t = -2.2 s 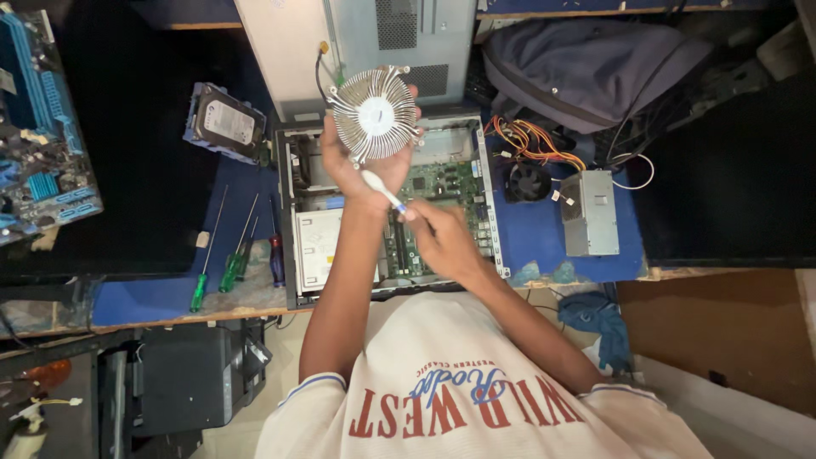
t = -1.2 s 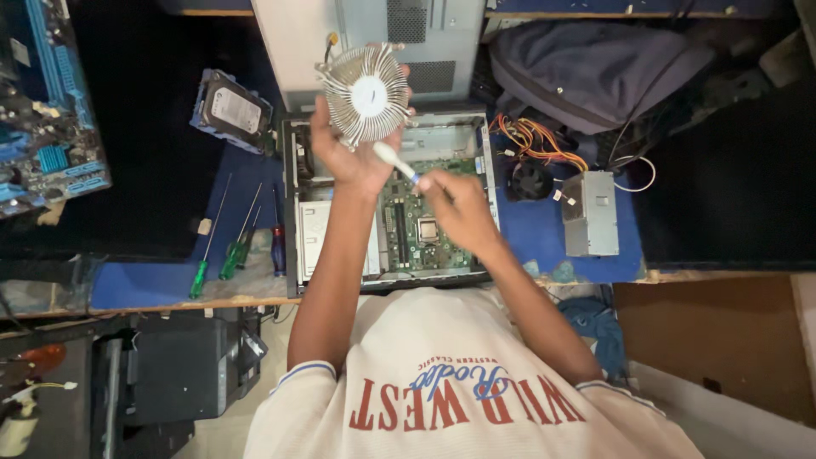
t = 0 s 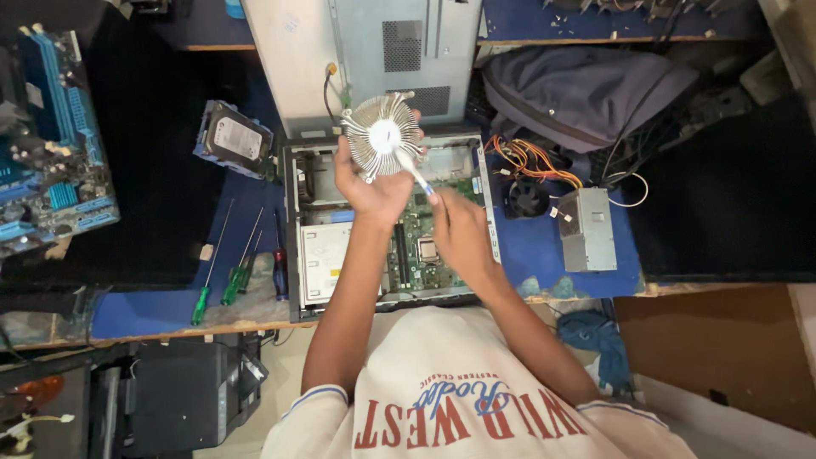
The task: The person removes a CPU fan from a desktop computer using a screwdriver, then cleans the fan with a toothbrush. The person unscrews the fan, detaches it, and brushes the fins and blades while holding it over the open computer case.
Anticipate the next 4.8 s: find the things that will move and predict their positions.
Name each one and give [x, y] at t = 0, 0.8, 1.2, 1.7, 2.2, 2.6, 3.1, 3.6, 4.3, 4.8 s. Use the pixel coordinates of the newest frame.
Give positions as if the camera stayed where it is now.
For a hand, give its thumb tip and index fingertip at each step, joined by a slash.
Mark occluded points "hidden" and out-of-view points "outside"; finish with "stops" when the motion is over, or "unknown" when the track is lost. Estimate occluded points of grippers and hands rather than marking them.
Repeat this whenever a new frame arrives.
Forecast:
round silver finned CPU heatsink: [384, 135] [379, 142] [387, 142] [385, 142] [394, 146] [400, 148] [397, 152] stops
white and blue toothbrush: [428, 190] [435, 203] [438, 210] [451, 211] [447, 196] [449, 201] [423, 224] [448, 212] [444, 212] [438, 219]
left hand: [336, 138]/[385, 103] [339, 148]/[378, 114] [343, 145]/[389, 110] [342, 142]/[390, 111] [352, 145]/[399, 115] [356, 147]/[408, 118] [352, 148]/[410, 120] [359, 148]/[413, 120] [348, 151]/[403, 119] [354, 155]/[405, 121]
right hand: [437, 199]/[435, 198] [442, 216]/[440, 205] [447, 218]/[442, 210] [455, 216]/[452, 220] [454, 206]/[452, 209] [457, 214]/[450, 219] [437, 225]/[432, 224] [448, 221]/[437, 225] stops

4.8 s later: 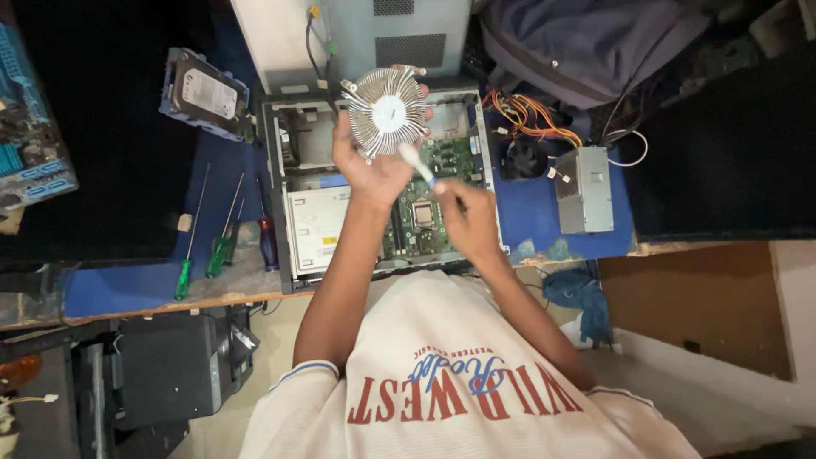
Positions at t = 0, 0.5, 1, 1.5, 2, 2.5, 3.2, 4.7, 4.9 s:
round silver finned CPU heatsink: [388, 112] [405, 110] [422, 108] [424, 141] [401, 119] [409, 112] [407, 109] [383, 90] [385, 92]
white and blue toothbrush: [432, 182] [465, 135] [468, 130] [501, 114] [467, 158] [452, 158] [454, 157] [412, 176] [433, 156]
left hand: [341, 113]/[396, 75] [363, 118]/[405, 84] [402, 160]/[418, 108] [386, 141]/[396, 122] [379, 126]/[378, 112] [384, 117]/[382, 100] [379, 109]/[380, 94] [356, 96]/[356, 80] [354, 95]/[353, 77]
right hand: [439, 184]/[434, 189] [458, 139]/[435, 147] [456, 123]/[442, 135] [461, 128]/[463, 131] [472, 163]/[462, 161] [462, 171]/[458, 156] [464, 172]/[459, 152] [422, 181]/[416, 165] [435, 173]/[427, 160]

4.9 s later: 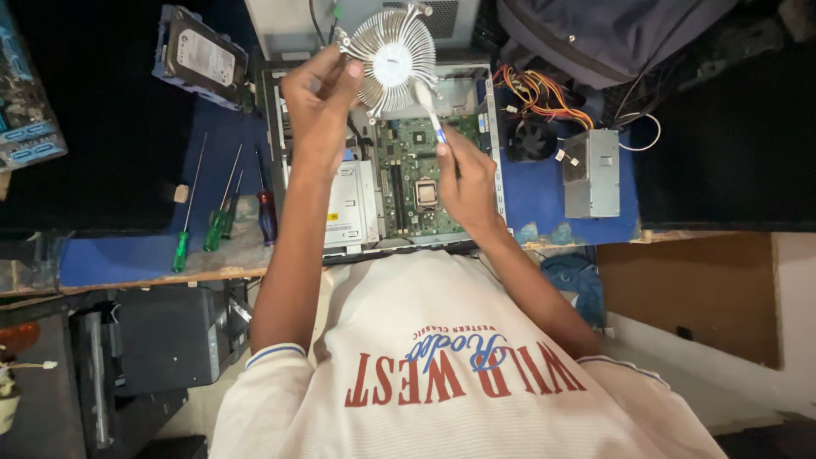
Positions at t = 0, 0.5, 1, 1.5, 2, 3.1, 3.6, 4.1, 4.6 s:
round silver finned CPU heatsink: [391, 62] [385, 51] [391, 55] [381, 51] [387, 56] [388, 74] [392, 88] stops
white and blue toothbrush: [439, 133] [434, 139] [436, 123] [415, 143] [442, 125] [421, 146] [416, 147] [420, 157] [427, 139]
left hand: [359, 65]/[358, 45] [353, 60]/[352, 42] [360, 63]/[356, 44] [357, 61]/[354, 44] [360, 62]/[356, 46] [361, 79]/[362, 64] [365, 89]/[367, 79] stops
right hand: [440, 151]/[433, 137] [438, 148]/[434, 136] [439, 141]/[436, 128] [421, 149]/[415, 134] [440, 145]/[432, 137] [424, 156]/[419, 146] [422, 161]/[419, 151] [425, 162]/[422, 150] [433, 155]/[429, 152]

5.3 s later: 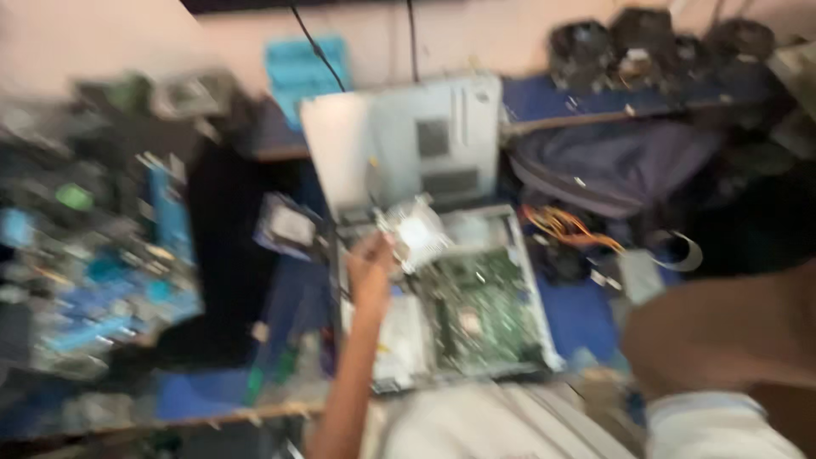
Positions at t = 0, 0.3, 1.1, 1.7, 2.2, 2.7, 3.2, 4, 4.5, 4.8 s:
round silver finned CPU heatsink: [416, 235] [405, 243] [399, 236] [400, 234] [407, 225] [431, 228] [431, 251] [406, 220] [399, 214] [399, 212]
white and blue toothbrush: hidden hidden hidden hidden [484, 230] [500, 224] [503, 224] [459, 252] [453, 251] [461, 250]
left hand: [389, 236]/[392, 231] [383, 243]/[384, 236] [375, 240]/[380, 235] [375, 239]/[380, 232] [381, 239]/[386, 232] [407, 274]/[404, 250] [406, 259]/[409, 244] [389, 239]/[381, 223] [381, 235]/[375, 218] [380, 229]/[376, 210]
right hand: [784, 198]/[777, 201] [786, 145]/[776, 148] [797, 154]/[794, 153] outside [454, 230]/[452, 228] [460, 233]/[460, 232] [478, 234]/[468, 233] [471, 275]/[464, 255] stops

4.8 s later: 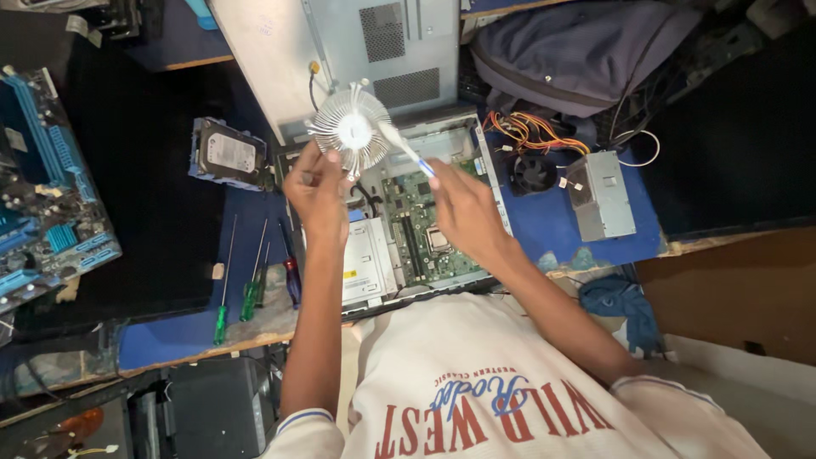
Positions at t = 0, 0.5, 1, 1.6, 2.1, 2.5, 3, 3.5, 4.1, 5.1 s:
round silver finned CPU heatsink: [353, 129] [352, 123] [348, 116] [346, 105] [351, 98] [351, 96] [351, 98] [339, 107] [351, 117] [362, 114]
white and blue toothbrush: [425, 166] [415, 173] [426, 172] [406, 186] [406, 166] [403, 156] [405, 155] [418, 176] [416, 168] [418, 158]
left hand: [334, 150]/[327, 129] [332, 145]/[327, 125] [333, 139]/[325, 119] [334, 131]/[319, 112] [338, 123]/[323, 102] [335, 121]/[321, 100] [336, 126]/[323, 104] [328, 133]/[316, 111] [333, 139]/[321, 117] [340, 133]/[330, 110]
right hand: [438, 187]/[427, 166] [438, 192]/[423, 166] [440, 181]/[424, 161] [428, 190]/[415, 174] [417, 180]/[407, 162] [419, 178]/[409, 157] [421, 177]/[412, 155] [425, 181]/[417, 162] [428, 179]/[419, 162] [427, 171]/[421, 155]

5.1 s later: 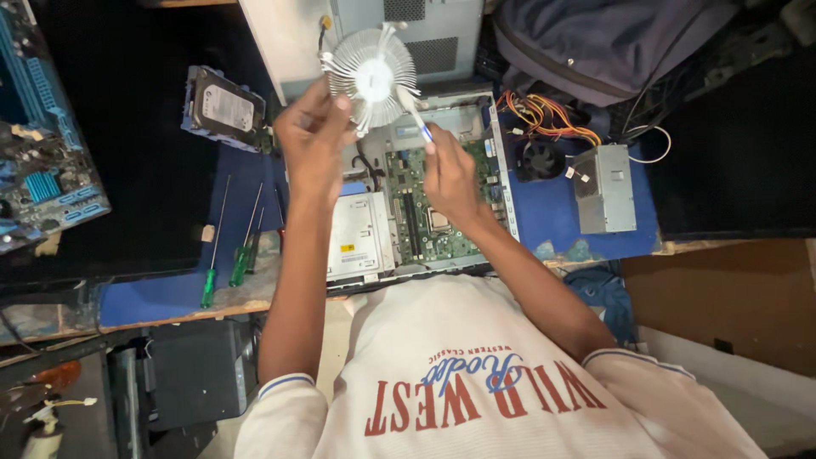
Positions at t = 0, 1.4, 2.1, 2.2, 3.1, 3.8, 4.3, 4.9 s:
round silver finned CPU heatsink: [372, 79] [351, 81] [338, 77] [350, 84] [373, 112] [387, 139] [348, 92] [326, 87]
white and blue toothbrush: [426, 133] [391, 141] [399, 159] [394, 140] [432, 111] [440, 89] [417, 138] [420, 150]
left hand: [347, 98]/[338, 71] [326, 97]/[318, 72] [322, 99]/[304, 72] [328, 103]/[312, 77] [360, 141]/[351, 119] [365, 146]/[368, 133] [331, 106]/[326, 109] [312, 99]/[307, 97]
right hand: [434, 147]/[429, 130] [403, 158]/[396, 141] [405, 165]/[398, 148] [408, 157]/[401, 140] [412, 120]/[410, 132] [417, 116]/[415, 107] [425, 155]/[419, 132] [423, 158]/[416, 136]

